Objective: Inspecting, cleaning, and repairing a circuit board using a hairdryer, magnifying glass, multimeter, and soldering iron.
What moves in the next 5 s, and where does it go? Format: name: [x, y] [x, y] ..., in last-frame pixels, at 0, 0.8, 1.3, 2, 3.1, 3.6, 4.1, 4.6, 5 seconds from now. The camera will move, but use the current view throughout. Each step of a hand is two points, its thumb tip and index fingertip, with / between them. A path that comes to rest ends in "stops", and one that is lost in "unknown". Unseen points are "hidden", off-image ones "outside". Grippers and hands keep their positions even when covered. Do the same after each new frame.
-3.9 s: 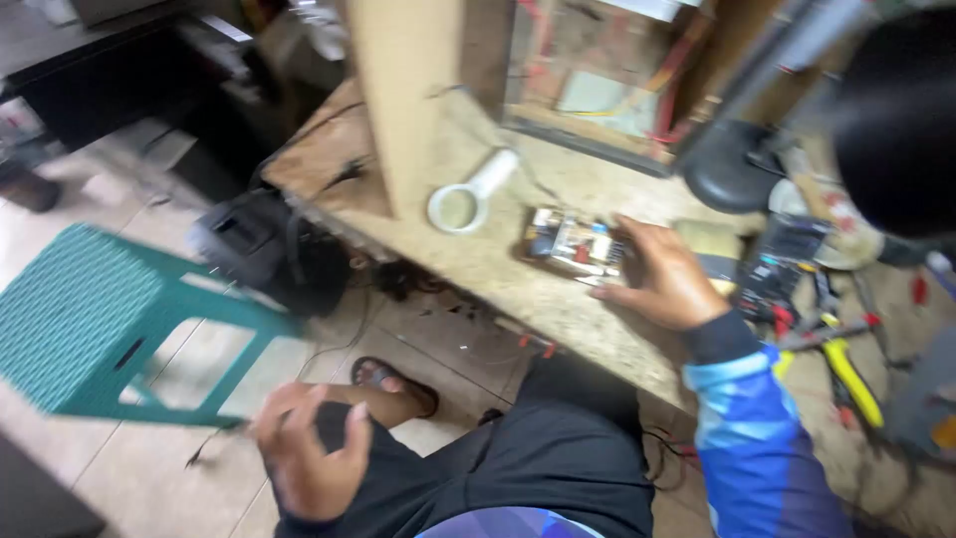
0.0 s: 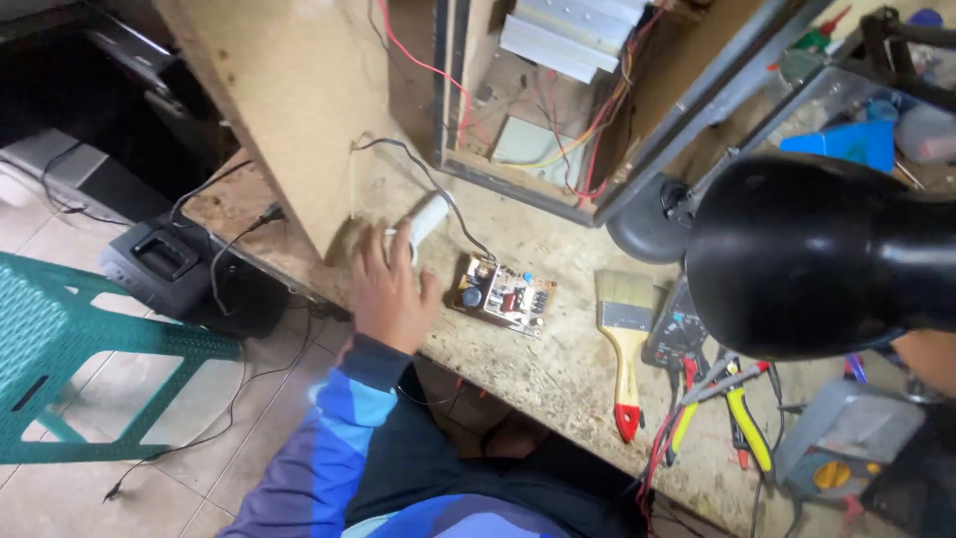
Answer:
white magnifying glass: [411, 232] [482, 390] [611, 246] [512, 324] [524, 338] stops
black desk lamp: [807, 254] [645, 216] stops
left hand: [423, 269]/[410, 225] [492, 416]/[468, 365] [479, 307]/[450, 242] [479, 319]/[445, 241] [475, 320]/[449, 247] [477, 314]/[448, 247] [474, 323]/[451, 249] stops
right hand: [881, 289]/[879, 242] [523, 396]/[522, 368] [602, 281]/[624, 257] [535, 342]/[534, 309] [554, 351]/[549, 320] [562, 354]/[554, 322] [558, 349]/[553, 321] stops

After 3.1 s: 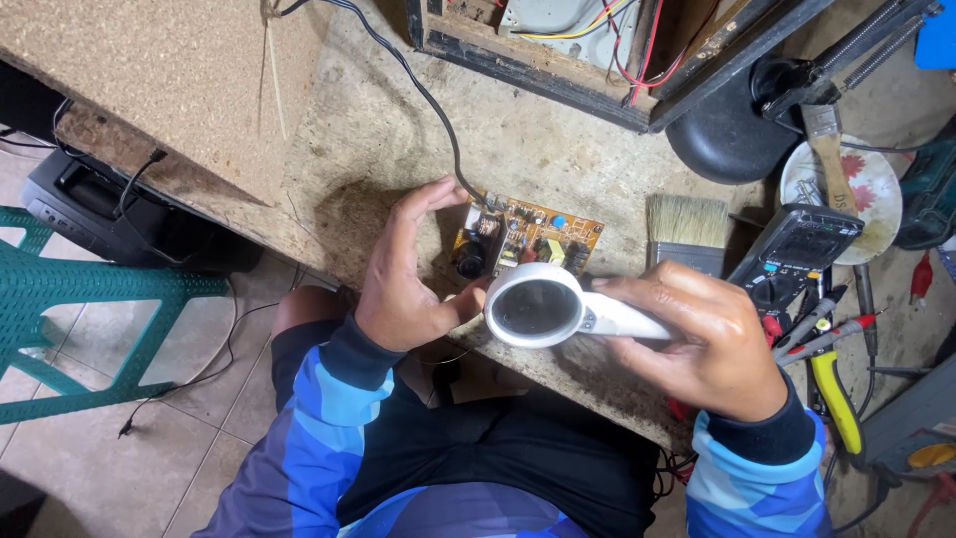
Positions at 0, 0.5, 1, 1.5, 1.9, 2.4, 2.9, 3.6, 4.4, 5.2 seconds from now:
white magnifying glass: [560, 309] [571, 317] [570, 314] [564, 318] [564, 318] [566, 320] [557, 330] [558, 334] [552, 339] [561, 319]
left hand: [492, 289]/[449, 185] [496, 282]/[448, 185] [492, 299]/[453, 187] [492, 299]/[453, 189] [490, 307]/[452, 188] [484, 308]/[451, 193] [477, 271]/[447, 188] [488, 277]/[451, 190] [478, 270]/[449, 190] [482, 265]/[451, 184]
right hand: [605, 331]/[601, 290] [618, 337]/[608, 294] [613, 331]/[607, 292] [605, 335]/[602, 295] [606, 336]/[602, 296] [608, 339]/[604, 298] [603, 348]/[594, 306] [605, 352]/[594, 307] [602, 358]/[593, 311] [600, 349]/[603, 299]

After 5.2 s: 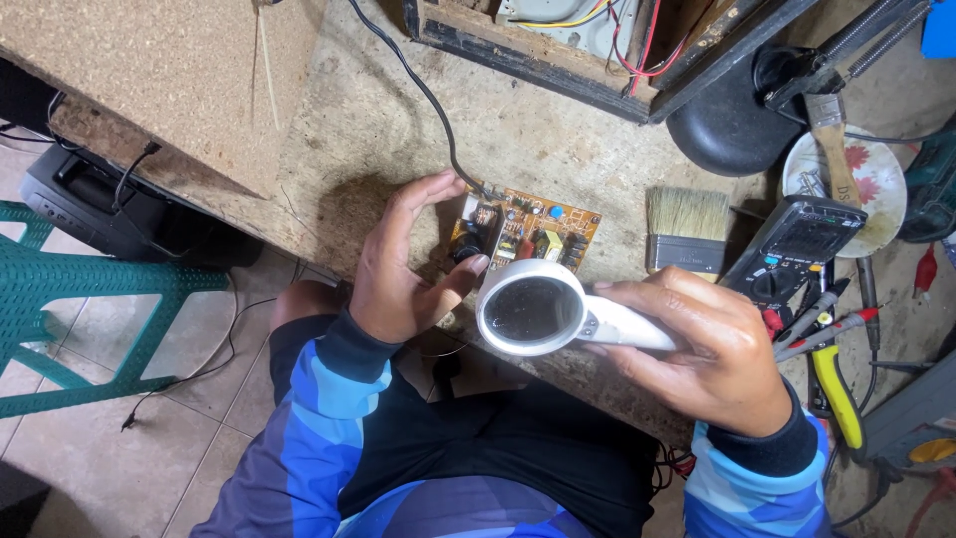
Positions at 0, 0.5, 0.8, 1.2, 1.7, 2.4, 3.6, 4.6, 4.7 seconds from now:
white magnifying glass: [559, 312] [565, 324] [569, 324] [588, 316] [583, 324] [580, 327] [570, 329] stops
left hand: [479, 258]/[448, 175] [483, 260]/[445, 176] [490, 269]/[447, 172] [497, 279]/[445, 174] [495, 277]/[447, 179] [494, 274]/[451, 181] [497, 280]/[509, 242] [501, 275]/[504, 248] [508, 277]/[504, 250]
right hand: [599, 343]/[602, 292] [609, 347]/[607, 297] [611, 348]/[612, 297] [620, 343]/[636, 289] [617, 350]/[633, 298] [619, 353]/[630, 303] [616, 357]/[616, 306] stops

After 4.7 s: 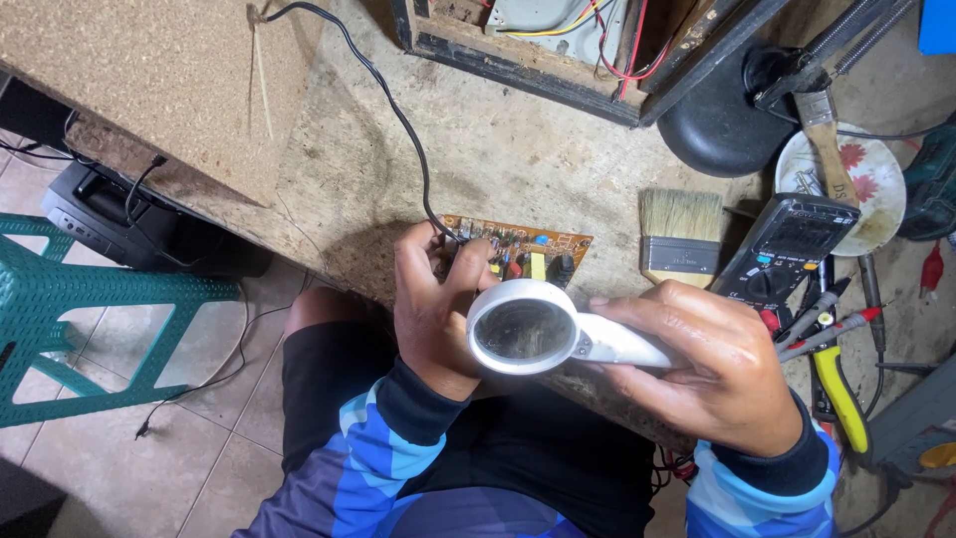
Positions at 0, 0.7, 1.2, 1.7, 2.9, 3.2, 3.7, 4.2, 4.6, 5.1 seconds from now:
left hand: [496, 279]/[490, 252] [483, 270]/[489, 257] [478, 264]/[485, 248] [481, 262]/[491, 248] [481, 294]/[491, 248] [484, 297]/[493, 249] [486, 272]/[493, 249] [490, 263]/[491, 262] [502, 266]/[489, 256] [501, 269]/[483, 262]
right hand: [598, 358]/[597, 309] [599, 360]/[599, 312] [584, 355]/[580, 302] [577, 353]/[576, 299] [581, 356]/[581, 304] [584, 355]/[582, 301] [585, 357]/[585, 303] [586, 357]/[589, 302] stops

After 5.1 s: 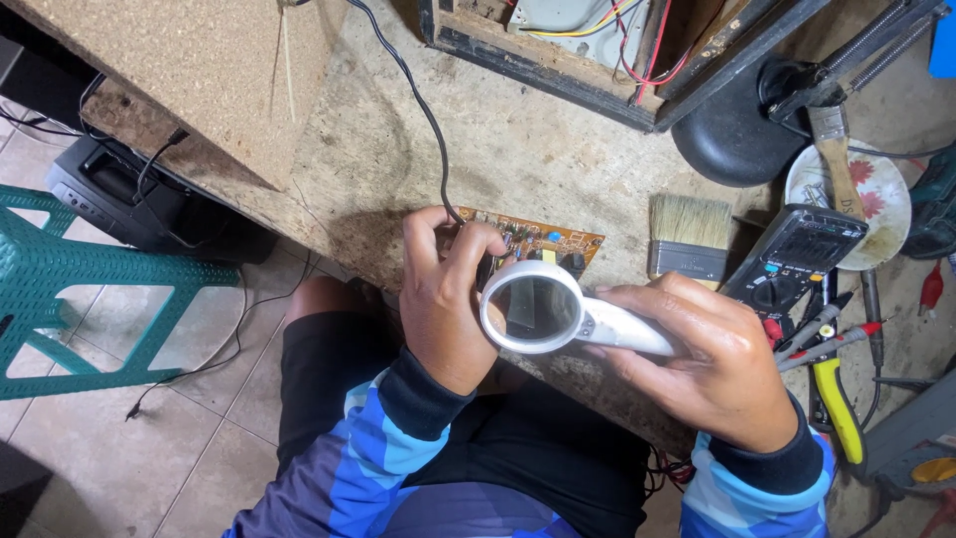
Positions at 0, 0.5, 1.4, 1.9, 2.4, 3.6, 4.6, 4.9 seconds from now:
orange circuit board: [526, 245] [526, 244] [531, 240] [530, 241] [518, 252] [519, 258] [509, 277] [508, 283]
white magnifying glass: [559, 312] [557, 312] [558, 311] [555, 311] [552, 318] [623, 216] stops
left hand: [514, 263]/[498, 256] [511, 263]/[498, 255] [484, 289]/[499, 226] [480, 285]/[469, 239] [487, 258]/[463, 237] [478, 236]/[471, 250] [444, 261]/[436, 227] [444, 270]/[433, 225]
right hand: [594, 347]/[598, 299] [596, 348]/[598, 298] [597, 347]/[600, 299] [597, 346]/[600, 299] [591, 354]/[596, 301] [609, 272]/[653, 211] [547, 320]/[557, 229] [550, 316]/[551, 230]

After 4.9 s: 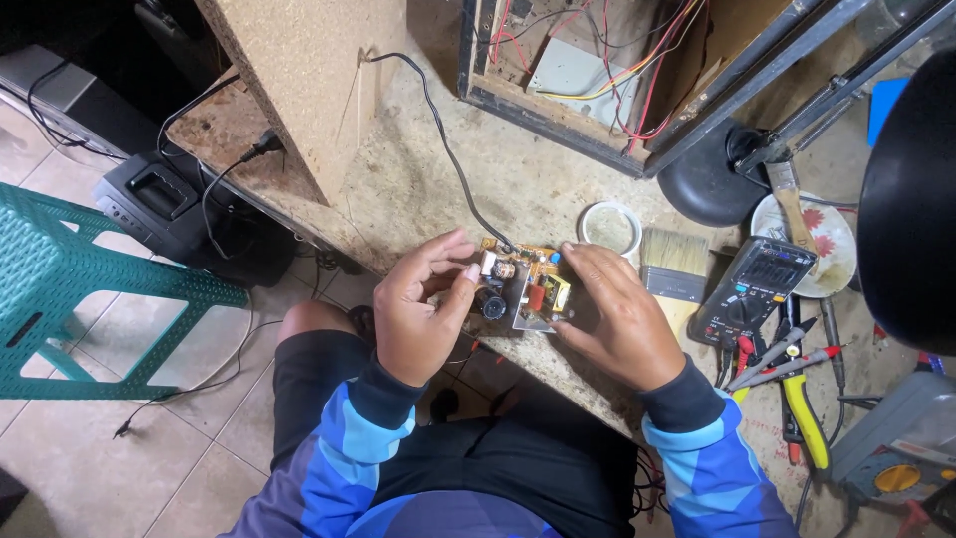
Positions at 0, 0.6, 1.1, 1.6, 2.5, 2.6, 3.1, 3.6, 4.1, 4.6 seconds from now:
left hand: [474, 271]/[469, 232] [482, 288]/[487, 237] [479, 287]/[493, 284] [477, 291]/[487, 292] [472, 282]/[465, 279] [470, 288]/[470, 278] [497, 336]/[489, 306] [492, 332]/[491, 306] [490, 335]/[487, 308] [518, 332]/[486, 258]
right hand: [556, 323]/[560, 246] [557, 328]/[558, 251] [557, 334]/[550, 260] [557, 335]/[551, 264] [555, 328]/[555, 259] [556, 328]/[556, 261] [557, 329]/[560, 263] stops

